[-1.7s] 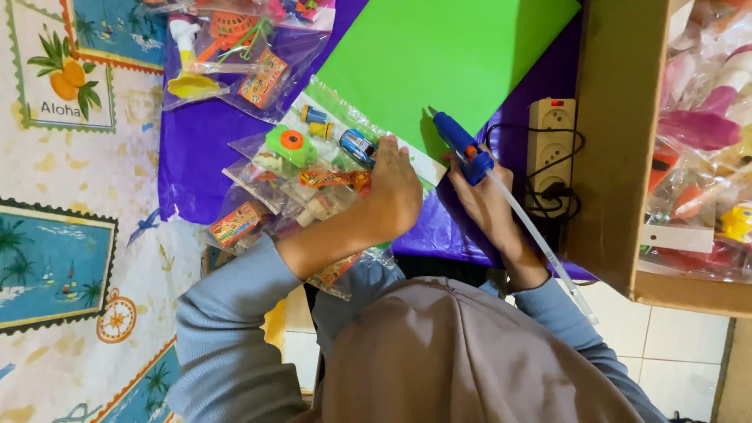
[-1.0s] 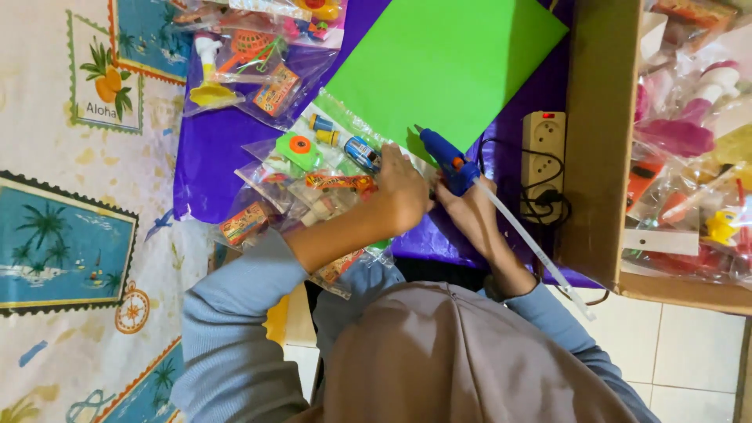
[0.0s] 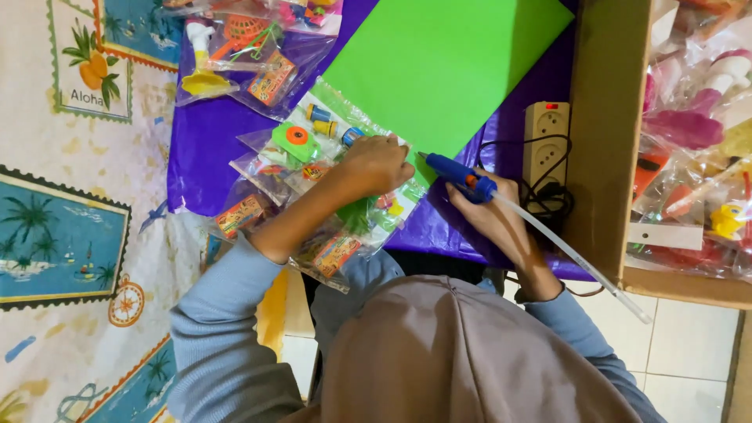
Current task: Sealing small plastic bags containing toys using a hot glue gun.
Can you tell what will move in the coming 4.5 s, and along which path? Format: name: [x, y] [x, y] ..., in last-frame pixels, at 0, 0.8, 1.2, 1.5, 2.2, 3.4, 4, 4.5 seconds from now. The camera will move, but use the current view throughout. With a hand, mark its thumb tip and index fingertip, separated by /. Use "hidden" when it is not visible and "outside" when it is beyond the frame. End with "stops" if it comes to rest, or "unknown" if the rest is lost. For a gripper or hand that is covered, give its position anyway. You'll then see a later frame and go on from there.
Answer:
blue hot glue gun: [459, 176] [449, 170] [448, 169] [449, 168] [452, 172] [476, 163] [484, 164] [483, 172]
clear bag with green toy trumpet: [356, 208] [353, 195] [353, 194] [352, 193] [352, 197] [356, 205] [375, 213] [378, 214]
left hand: [406, 163]/[396, 159] [406, 160]/[390, 162] [407, 160]/[391, 161] [408, 160]/[391, 161] [406, 160]/[388, 161] [411, 169]/[394, 163] [424, 191]/[402, 147] [422, 188]/[402, 155]
right hand: [445, 188]/[459, 193] [435, 183]/[454, 184] [438, 184]/[455, 181] [438, 185]/[455, 181] [440, 183]/[457, 188] [458, 180]/[479, 183] [467, 178]/[479, 182] [469, 185]/[477, 189]

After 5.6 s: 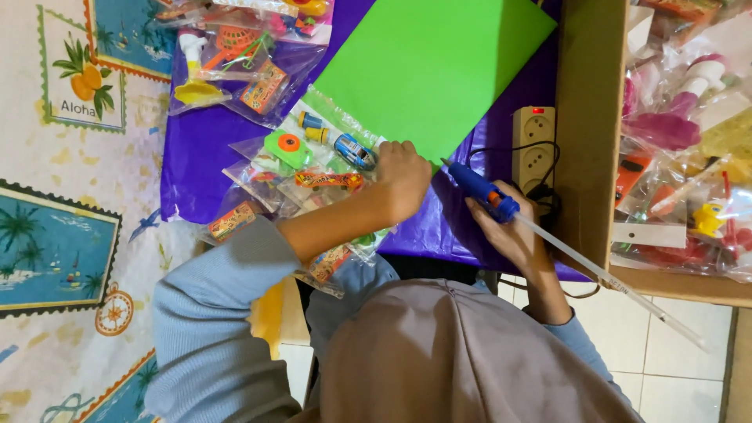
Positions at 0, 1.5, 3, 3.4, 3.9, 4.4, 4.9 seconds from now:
blue hot glue gun: [482, 190] [450, 181] [457, 189] [454, 183] [484, 187] stops
clear bag with green toy trumpet: [371, 223] [354, 209] [354, 207] [356, 210] [375, 222] [380, 220] [381, 219]
left hand: [410, 176]/[410, 171] [405, 163]/[402, 156] [406, 165]/[402, 161] [408, 163]/[402, 164] [419, 194]/[408, 183] [425, 200]/[414, 192] [423, 185]/[424, 184]
right hand: [470, 202]/[478, 207] [437, 194]/[460, 193] [448, 204]/[469, 202] [446, 201]/[470, 204] [465, 202]/[489, 208] [465, 200]/[481, 205] [471, 201]/[485, 203]

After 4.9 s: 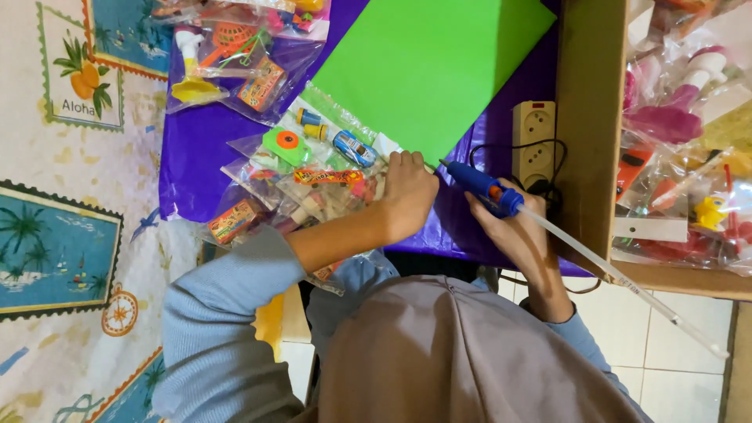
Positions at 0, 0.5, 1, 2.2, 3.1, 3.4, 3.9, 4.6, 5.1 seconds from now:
blue hot glue gun: [484, 188] [482, 196] [463, 197] [458, 190] [463, 194] [462, 195] [472, 202] [478, 200] [469, 198]
right hand: [468, 200]/[482, 201] [467, 208]/[484, 214] [454, 211]/[468, 209] [448, 202]/[469, 204] [452, 206]/[474, 210] [452, 209]/[475, 211] [461, 217]/[482, 213] [464, 211]/[486, 216] [456, 207]/[478, 212]

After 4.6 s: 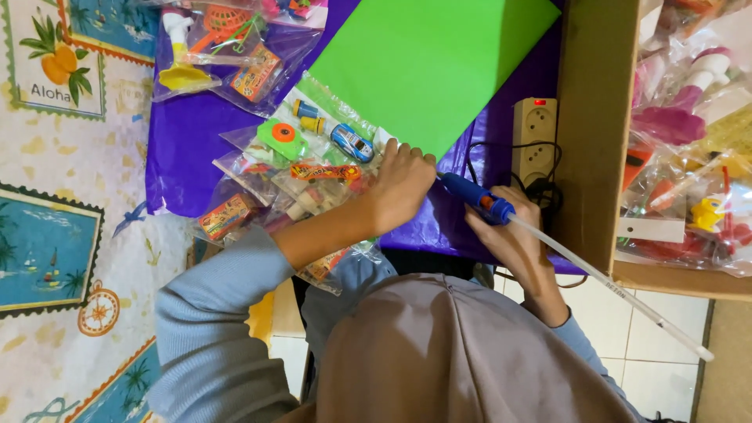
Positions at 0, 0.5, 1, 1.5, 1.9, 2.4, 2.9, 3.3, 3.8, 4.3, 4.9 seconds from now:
blue hot glue gun: [477, 199] [468, 196] [464, 194] [465, 195] [466, 196] [465, 196] [468, 194] [475, 188] [487, 169] [486, 168] [494, 162]
clear bag with green toy trumpet: [374, 219] [371, 220] [371, 219] [371, 219] [371, 219] [371, 219] [372, 217] [370, 205] stops
left hand: [416, 179]/[423, 170] [414, 173]/[420, 167] [415, 173]/[422, 166] [414, 171]/[423, 165] [414, 171]/[424, 162] [413, 172]/[426, 163] [412, 180]/[419, 178] [420, 188]/[419, 170] [423, 201]/[418, 190] [428, 197]/[429, 174] [427, 199]/[422, 179]
right hand: [463, 209]/[485, 215] [454, 205]/[477, 211] [453, 205]/[475, 210] [455, 208]/[477, 214] [456, 208]/[478, 214] [454, 209]/[478, 211] [460, 208]/[482, 206] [461, 198]/[475, 198] [471, 204]/[491, 171] [471, 210]/[482, 172] [468, 202]/[482, 170]

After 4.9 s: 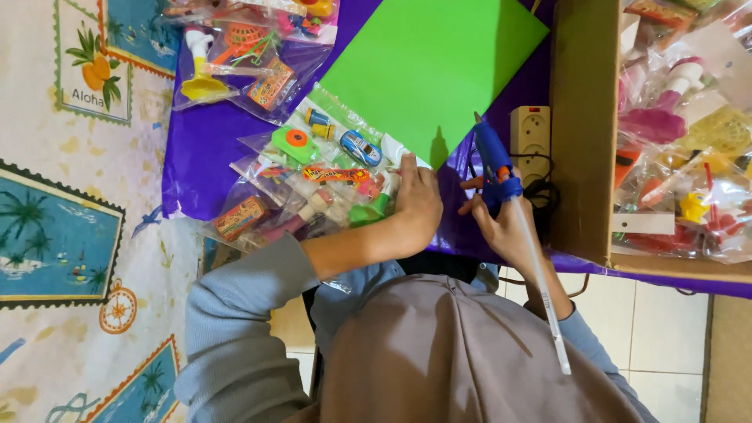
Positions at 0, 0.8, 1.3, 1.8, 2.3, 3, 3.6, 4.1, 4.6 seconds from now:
blue hot glue gun: [496, 162] [462, 165] [479, 174] stops
left hand: [429, 200]/[424, 181] [441, 267]/[431, 217] [374, 244]/[352, 196] [311, 226]/[294, 192] [307, 224]/[288, 197] [282, 226]/[262, 196] [324, 226]/[310, 191] [422, 229]/[417, 184] [510, 246]/[534, 208]
right hand: [471, 200]/[485, 169] [500, 183]/[475, 145] [426, 176]/[400, 152] [402, 164]/[386, 151] [408, 170]/[389, 146] [421, 176]/[406, 162] [420, 185]/[404, 167] [462, 211]/[447, 183] [599, 303]/[587, 256]

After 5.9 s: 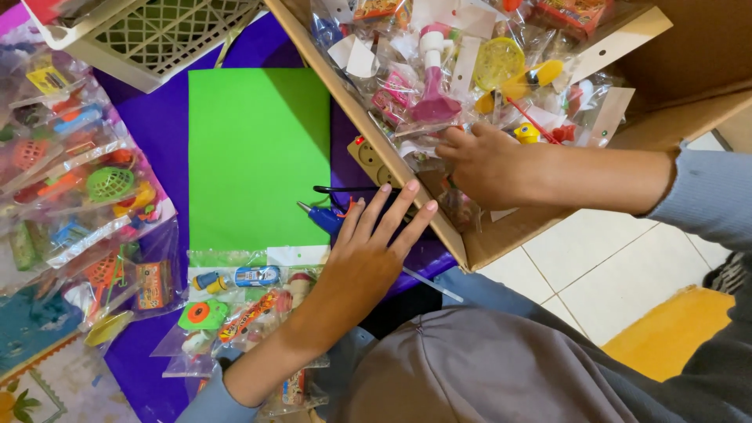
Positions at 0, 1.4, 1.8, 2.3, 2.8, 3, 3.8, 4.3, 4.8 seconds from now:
clear bag with bead bracelet: [461, 202] [439, 179] [444, 172] [417, 149] [332, 253] [310, 241] [285, 242] [275, 294] [248, 293]
left hand: [398, 246]/[427, 200] [406, 240]/[430, 202] [410, 256]/[431, 207] [396, 256]/[376, 191] [298, 258]/[306, 240] [271, 260]/[274, 245] [240, 255]/[254, 242] [245, 270]/[261, 255] [199, 288]/[205, 277]
right hand: [475, 198]/[472, 179] [462, 209]/[455, 191] [473, 174]/[445, 161] [467, 149]/[420, 68] [391, 264]/[358, 177] [358, 286]/[331, 207] [304, 252]/[306, 255] [299, 301]/[295, 308] [380, 202]/[338, 195]

